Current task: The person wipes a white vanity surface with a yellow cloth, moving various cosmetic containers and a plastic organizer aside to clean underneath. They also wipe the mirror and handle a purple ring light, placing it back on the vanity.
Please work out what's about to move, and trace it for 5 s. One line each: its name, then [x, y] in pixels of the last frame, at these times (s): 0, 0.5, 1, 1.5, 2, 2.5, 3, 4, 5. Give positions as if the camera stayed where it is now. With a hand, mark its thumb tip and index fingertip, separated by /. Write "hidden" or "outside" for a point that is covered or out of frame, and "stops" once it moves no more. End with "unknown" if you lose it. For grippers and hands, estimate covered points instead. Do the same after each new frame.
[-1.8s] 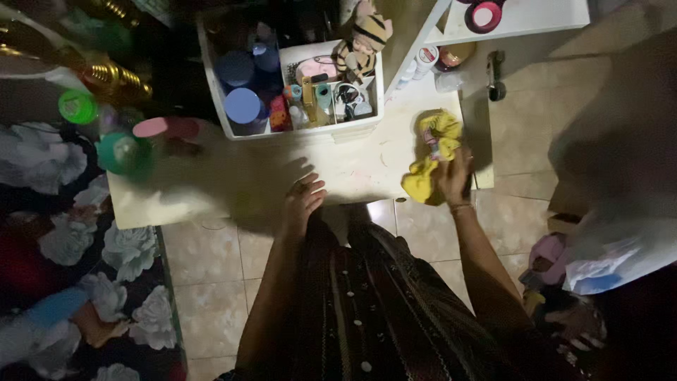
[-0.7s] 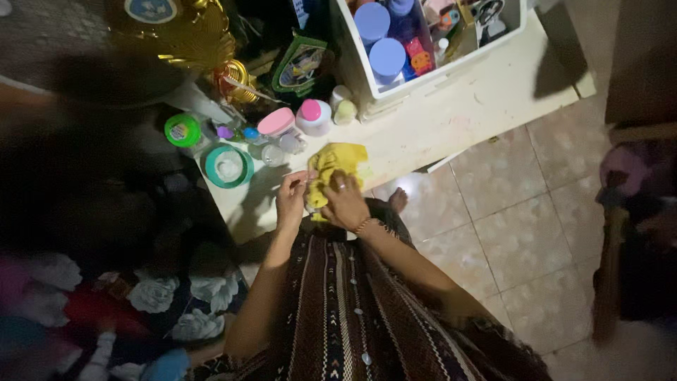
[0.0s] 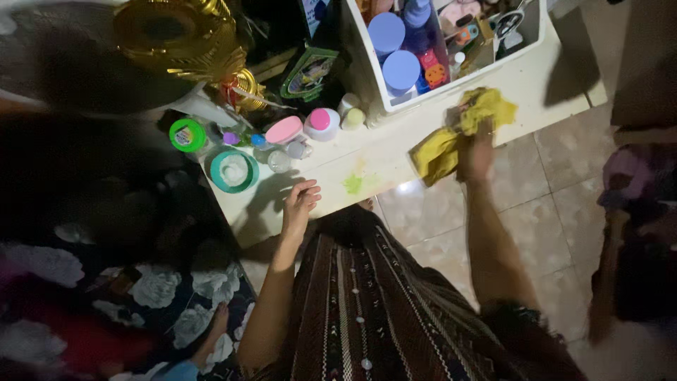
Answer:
yellow cloth: [463, 132] [421, 128] [291, 184] [219, 226] [211, 211] [218, 147] [210, 221] [241, 209] [328, 166]
round teal container: [234, 170] [234, 170] [219, 153] [221, 152] [178, 166] [149, 166] [172, 159] [216, 159] [218, 155]
left hand: [311, 192]/[314, 184] [256, 194]/[261, 188] [223, 178]/[178, 143] [224, 172]/[190, 138] [184, 182]/[142, 153] [161, 175]/[109, 154] [185, 175]/[141, 145] [231, 178]/[199, 144] [317, 197]/[316, 170]
right hand: [473, 127]/[483, 116] [413, 127]/[442, 102] [276, 186]/[293, 164] [220, 236]/[205, 223] [209, 212]/[194, 201] [214, 156]/[201, 143] [212, 229]/[193, 224] [233, 224]/[221, 211] [308, 189]/[307, 170]

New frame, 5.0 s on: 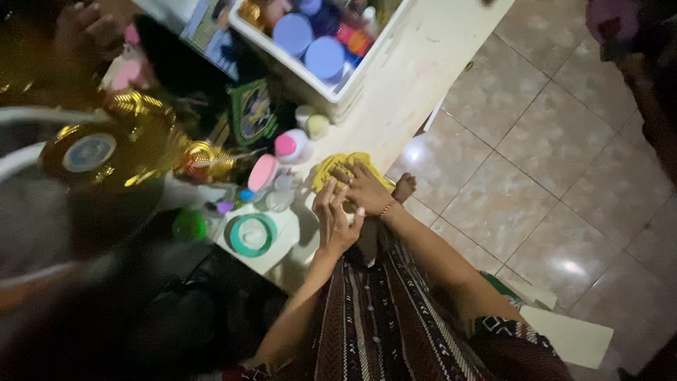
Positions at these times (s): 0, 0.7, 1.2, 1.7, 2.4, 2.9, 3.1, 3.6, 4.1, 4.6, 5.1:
yellow cloth: [347, 174] [476, 28] outside [481, 3] outside outside outside [459, 3] [465, 73] [412, 184] [382, 194]
left hand: [361, 206]/[343, 184] [433, 103]/[428, 67] [435, 88]/[432, 67] [450, 73]/[444, 34] [428, 77]/[436, 51] [453, 77]/[446, 40] [445, 89]/[437, 56] [450, 87]/[441, 47] [421, 142]/[413, 124] [372, 225]/[364, 208] [310, 297]/[302, 285]
right hand: [347, 206]/[333, 190] [467, 52]/[472, 25] outside [479, 20]/[456, 20] outside outside outside [457, 26]/[437, 19] [457, 84]/[451, 63] [409, 209]/[391, 190] [381, 198]/[371, 176]

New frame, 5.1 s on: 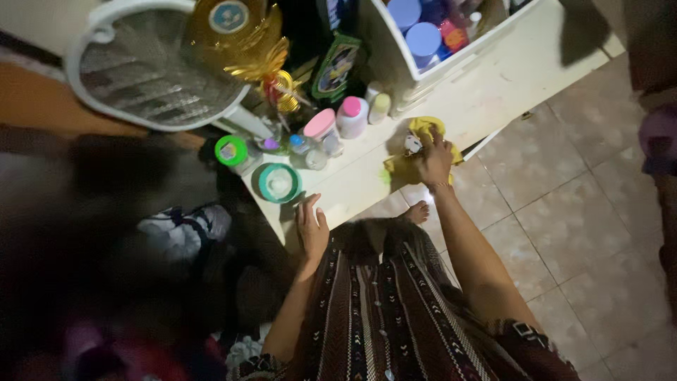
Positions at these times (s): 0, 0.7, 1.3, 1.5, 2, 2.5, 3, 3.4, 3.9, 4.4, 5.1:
yellow cloth: [420, 150] [314, 224] [306, 227] [299, 229] [260, 207] [281, 224] [437, 173] [324, 208] [413, 161] [405, 160] [548, 103]
round teal container: [278, 183] [257, 183] [264, 183] [269, 190] stops
left hand: [319, 210]/[317, 195] [272, 201]/[236, 192] [265, 196]/[252, 187] [224, 203]/[218, 195] [203, 219]/[197, 212] [214, 213]/[206, 205] [236, 198]/[229, 187] [264, 186]/[263, 176] [320, 170]/[324, 160] [405, 158]/[407, 142] [481, 144]/[486, 111]
right hand: [418, 153]/[418, 130] [302, 240]/[287, 237] [301, 251]/[281, 243] [294, 249]/[276, 237] [238, 220]/[238, 200] [269, 256]/[252, 241] [418, 174]/[421, 155] [314, 240]/[296, 221] [406, 177]/[406, 150] [402, 192]/[397, 167] [555, 101]/[566, 76]

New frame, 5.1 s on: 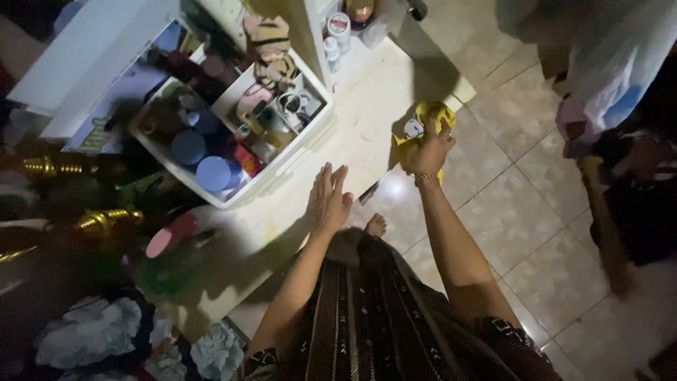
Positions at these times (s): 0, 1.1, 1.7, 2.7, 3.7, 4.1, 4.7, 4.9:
yellow cloth: [425, 133] [435, 133] [387, 105] [387, 105] [387, 105] [387, 105] [387, 105] [383, 89]
left hand: [349, 194]/[344, 166] [378, 201]/[362, 167] [369, 205]/[365, 164] [355, 210]/[358, 173] [353, 207]/[355, 169] [352, 207]/[349, 176] [354, 202]/[349, 167] [355, 197]/[351, 162]
right hand: [415, 143]/[419, 120] [446, 140]/[447, 114] [440, 173]/[440, 166] [350, 204]/[345, 200] [346, 201]/[356, 191] [357, 212]/[369, 200] [397, 147]/[410, 129] [367, 97]/[381, 70]

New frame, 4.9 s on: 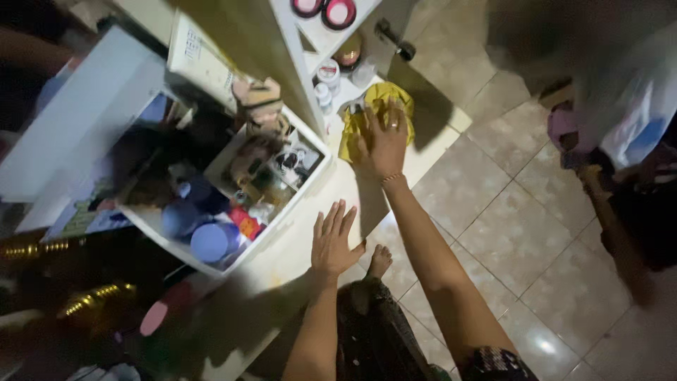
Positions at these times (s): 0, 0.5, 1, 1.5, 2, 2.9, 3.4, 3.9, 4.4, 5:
yellow cloth: [376, 122] [393, 142] [403, 201] [414, 196] [439, 154] [435, 192] [388, 175] [374, 168] [373, 167] [379, 169]
glass cabinet door: [450, 48] [450, 48] [450, 48] [450, 48] [450, 48] outside outside outside outside outside
left hand: [364, 244]/[353, 207] [362, 249]/[348, 211] [336, 270]/[327, 234] [318, 253]/[316, 229] [367, 214]/[353, 180] [615, 47]/outside [424, 38]/outside [377, 23]/outside [354, 17]/outside [339, 17]/[203, 2]
right hand: [359, 136]/[369, 106] [380, 152]/[385, 125] [403, 219]/[414, 198] [404, 224]/[413, 209] [441, 157]/[475, 111] [423, 193]/[416, 174] [380, 177]/[393, 170] [366, 177]/[358, 136] [367, 177]/[354, 129] [375, 177]/[363, 135]

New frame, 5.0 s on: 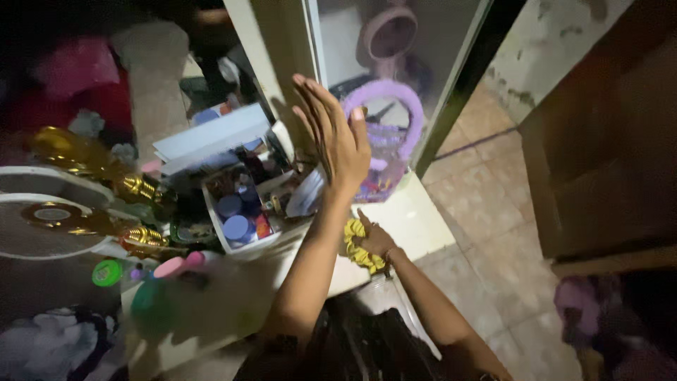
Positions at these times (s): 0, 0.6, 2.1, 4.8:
yellow cloth: [362, 246] [342, 287] [388, 230] [415, 221]
glass cabinet door: [394, 74] [414, 133] [434, 122] hidden
left hand: [356, 110]/[309, 80] [379, 107]/[340, 86] [377, 108]/[347, 99] unknown
right hand: [353, 240]/[360, 208] [322, 306]/[312, 293] [376, 240]/[373, 220] [408, 236]/[408, 211]

